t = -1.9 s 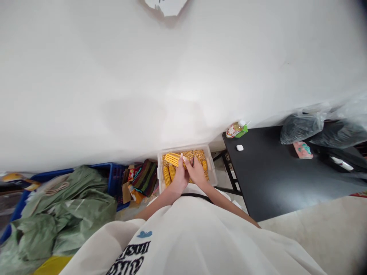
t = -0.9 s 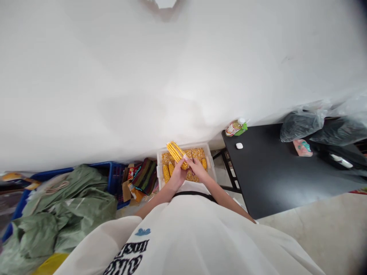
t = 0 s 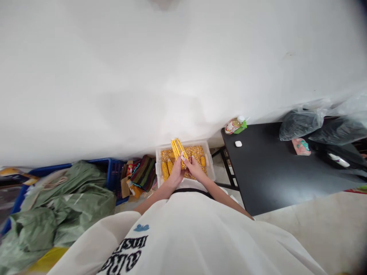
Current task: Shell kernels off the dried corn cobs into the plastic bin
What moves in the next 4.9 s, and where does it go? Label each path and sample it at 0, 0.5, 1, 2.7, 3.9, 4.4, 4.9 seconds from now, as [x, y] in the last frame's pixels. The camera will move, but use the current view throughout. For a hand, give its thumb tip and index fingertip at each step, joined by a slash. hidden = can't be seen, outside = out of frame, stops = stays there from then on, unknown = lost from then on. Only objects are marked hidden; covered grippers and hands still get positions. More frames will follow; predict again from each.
dried yellow corn cob: [179, 152] [180, 153] [178, 151] [174, 157] [176, 156] [177, 155] [177, 158]
right hand: [184, 159]/[188, 163] [184, 163]/[188, 165] [184, 164]/[187, 163] [185, 164]/[183, 164] [182, 165]/[184, 164] [180, 165]/[185, 162] [182, 166]/[182, 167]

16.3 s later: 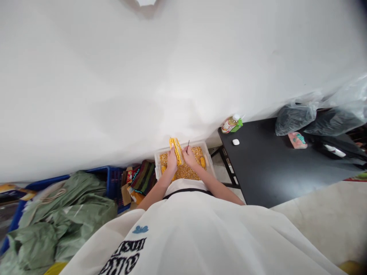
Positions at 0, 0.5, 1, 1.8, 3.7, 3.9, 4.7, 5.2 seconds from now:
dried yellow corn cob: [177, 150] [181, 152] [184, 152] [182, 152] [183, 157] [184, 157] [182, 148] [178, 159]
thin metal pick tool: [188, 146] [191, 144] [195, 139] [192, 142] hidden hidden [169, 145] [170, 145]
right hand: [183, 149]/[185, 152] [188, 145]/[187, 148] [189, 141]/[190, 144] [187, 143]/[187, 146] unknown

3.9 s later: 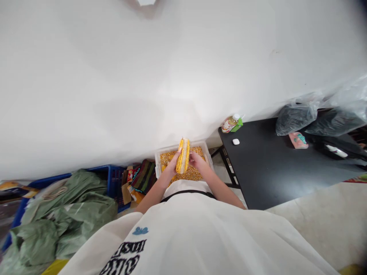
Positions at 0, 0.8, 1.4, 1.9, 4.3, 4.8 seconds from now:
dried yellow corn cob: [183, 156] [181, 147] [177, 157] [175, 159] [175, 161] [174, 162]
left hand: [180, 151]/[187, 153] [178, 148]/[178, 143] [176, 147]/[177, 145] [171, 146]/[173, 145] [168, 149]/[172, 152] [167, 149]/[173, 153]

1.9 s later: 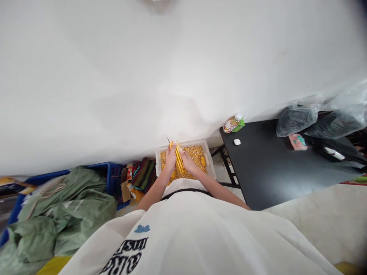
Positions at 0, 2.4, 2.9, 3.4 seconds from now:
left hand: [175, 145]/[177, 144] [171, 148]/[175, 150] stops
right hand: [182, 152]/[177, 152] [183, 161]/[179, 158] [184, 160]/[178, 160] [184, 160]/[181, 155]

